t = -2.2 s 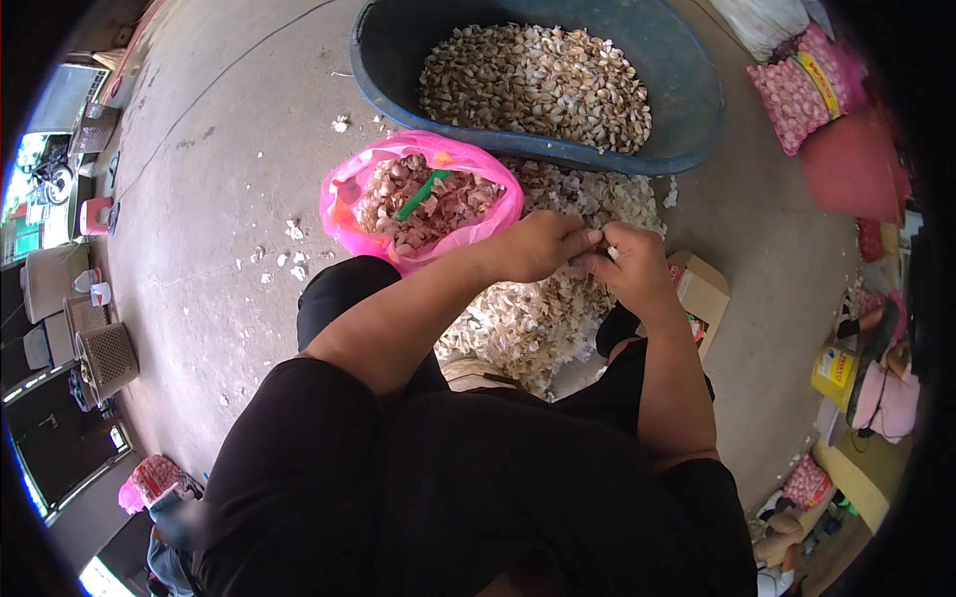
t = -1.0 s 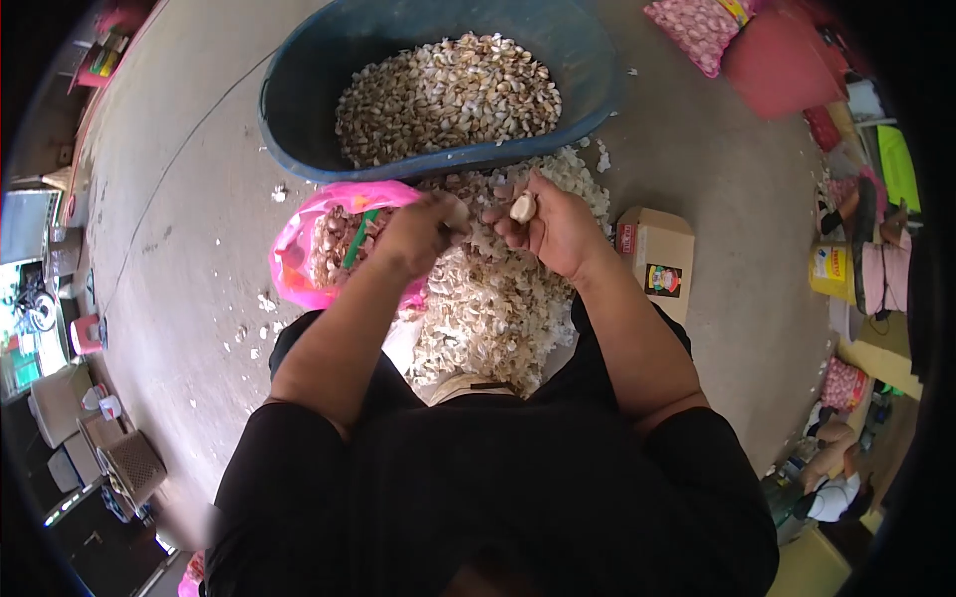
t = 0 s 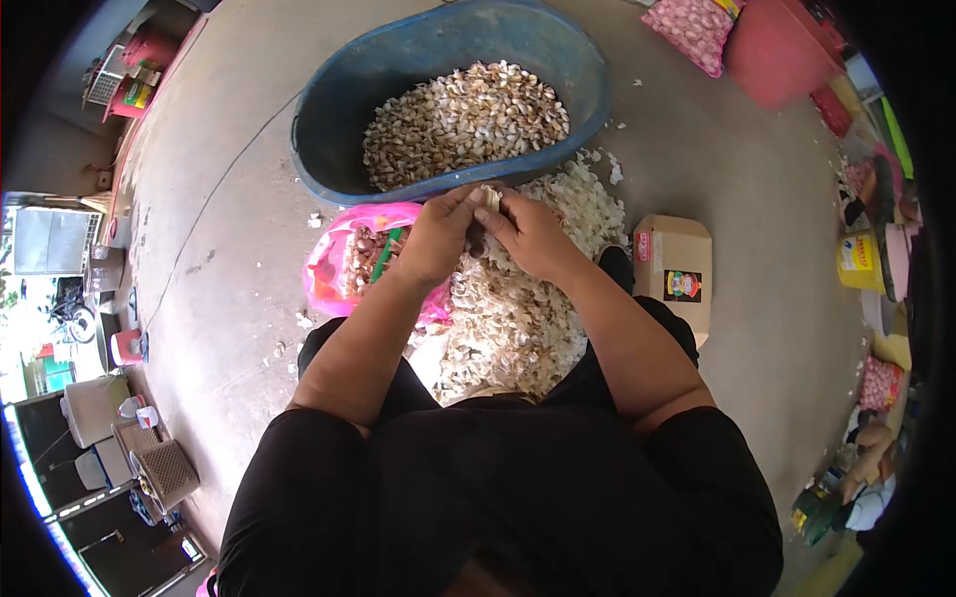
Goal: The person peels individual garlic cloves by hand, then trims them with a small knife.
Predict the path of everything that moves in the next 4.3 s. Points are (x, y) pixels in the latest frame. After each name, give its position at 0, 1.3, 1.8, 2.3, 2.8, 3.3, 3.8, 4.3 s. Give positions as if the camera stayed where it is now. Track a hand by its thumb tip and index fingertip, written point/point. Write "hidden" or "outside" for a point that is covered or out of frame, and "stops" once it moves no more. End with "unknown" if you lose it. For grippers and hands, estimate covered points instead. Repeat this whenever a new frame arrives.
green utility knife: (385, 254) (385, 254) (390, 244) (405, 258) (443, 222) (468, 197) (472, 224) (468, 227)
white garlic bulb: hidden hidden hidden hidden hidden (365, 248) (404, 217) (414, 210)
pale garlic clove: (487, 199) (400, 129) hidden hidden hidden hidden hidden hidden
left hand: (479, 195)/(497, 198) (397, 127)/(392, 125) (389, 265)/(383, 261) (381, 242)/(385, 259) (391, 273)/(387, 261) (363, 253)/(366, 239) (380, 205)/(410, 206) (386, 187)/(419, 192)
right hand: (480, 212)/(483, 209) (487, 233)/(498, 212) (461, 249)/(466, 235) (425, 263)/(416, 247) (438, 241)/(454, 238) (457, 223)/(462, 224) (466, 253)/(473, 241) (463, 253)/(462, 231)

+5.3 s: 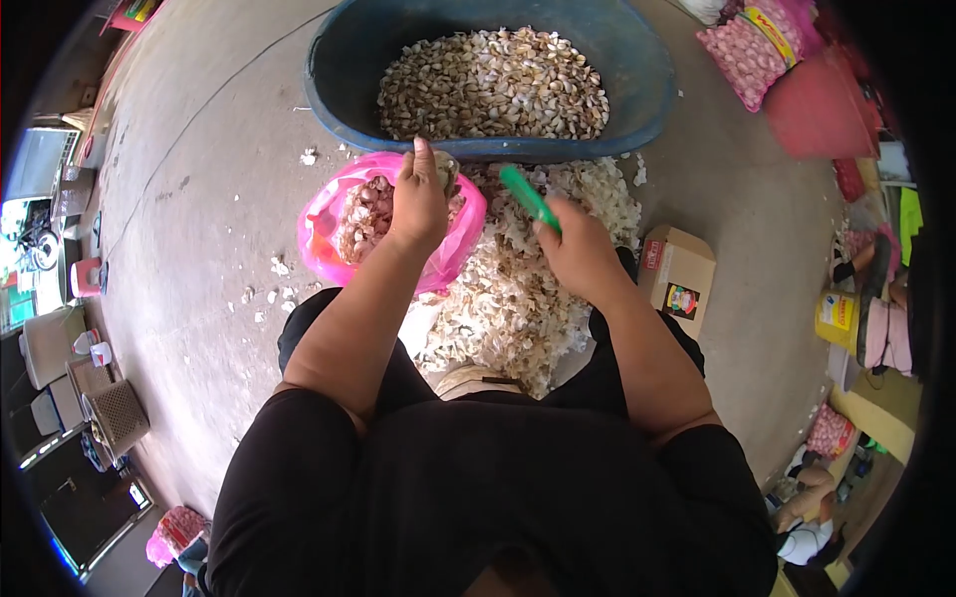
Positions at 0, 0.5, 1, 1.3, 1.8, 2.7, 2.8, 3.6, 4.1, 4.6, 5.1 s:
green utility knife: (530, 200) (420, 217) stops
white garlic bulb: (444, 170) (426, 192) (464, 192) (472, 209) (493, 200) (520, 191) (525, 194) (544, 198) (538, 179) (544, 197) (526, 183)
left hand: (421, 145)/(448, 157) (418, 162)/(426, 173) (460, 170)/(449, 176) (462, 168)/(478, 187) (482, 157)/(504, 188) (506, 167)/(518, 188) (509, 173)/(522, 190) (549, 203)/(545, 186) (539, 185)/(547, 184) (541, 186)/(554, 201) (520, 161)/(536, 181)
right hand: (537, 228)/(542, 215) (448, 196)/(451, 201) (471, 197)/(460, 210) (480, 207)/(487, 228) (538, 194)/(553, 199) (521, 194)/(521, 189) (523, 194)/(526, 193) (552, 211)/(545, 180) (553, 192)/(554, 175) (544, 189)/(556, 195) (559, 183)/(561, 198)

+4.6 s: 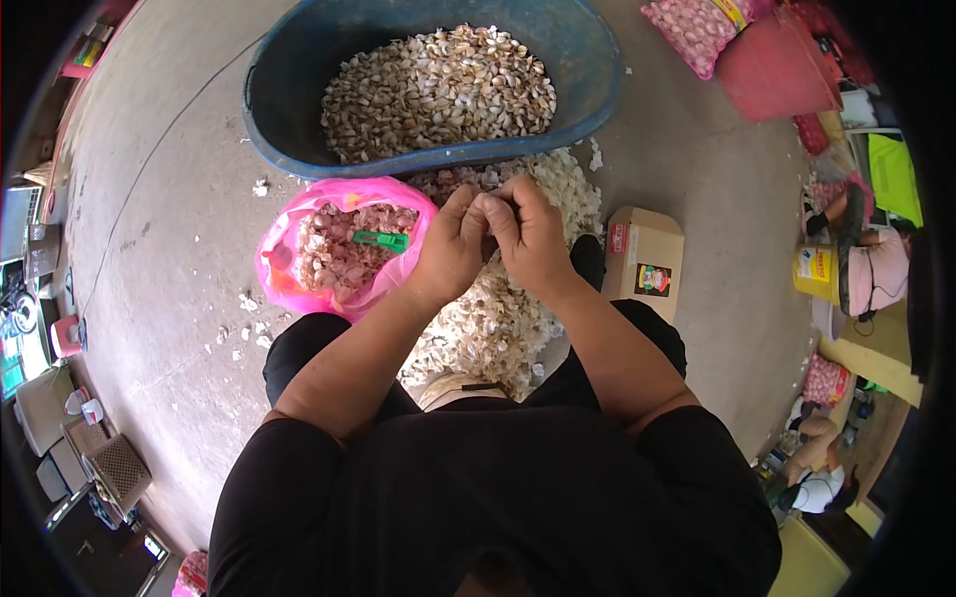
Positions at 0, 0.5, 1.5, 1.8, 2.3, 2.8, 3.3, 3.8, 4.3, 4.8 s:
white garlic bulb: (487, 209) (467, 196) (504, 219) (501, 217) (499, 210) (500, 233) (506, 211) (508, 213) (495, 220) (538, 208)
left hand: (482, 198)/(498, 210) (456, 175)/(477, 193) (469, 193)/(486, 204) (465, 192)/(478, 208) (478, 204)/(490, 200) (475, 200)/(476, 211) (466, 204)/(486, 206) (471, 209)/(482, 215) (483, 209)/(502, 205) (461, 142)/(458, 146)
right hand: (485, 202)/(499, 205) (500, 192)/(506, 206) (499, 227)/(493, 242) (496, 230)/(502, 243) (497, 225)/(501, 232) (492, 245)/(494, 258) (503, 225)/(498, 225) (500, 232)/(504, 228) (496, 229)/(492, 233) (535, 199)/(524, 209)

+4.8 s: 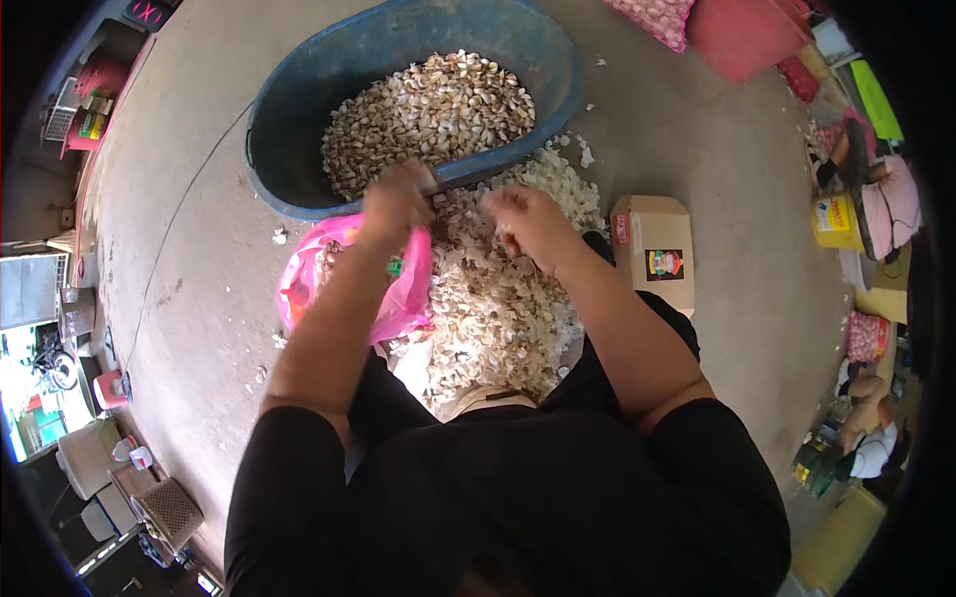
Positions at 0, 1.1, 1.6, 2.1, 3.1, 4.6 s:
white garlic bulb: (496, 209) (454, 236) (431, 248) (432, 247) (457, 236) (456, 232)
left hand: (420, 166)/(422, 170) (445, 229)/(448, 232) (439, 260)/(434, 243) (438, 263)/(442, 245) (444, 229)/(453, 221) (456, 237)/(452, 234)
right hand: (490, 201)/(486, 212) (451, 242)/(454, 228) (438, 245)/(453, 241) (438, 240)/(454, 246) (460, 194)/(460, 210) (465, 240)/(459, 223)

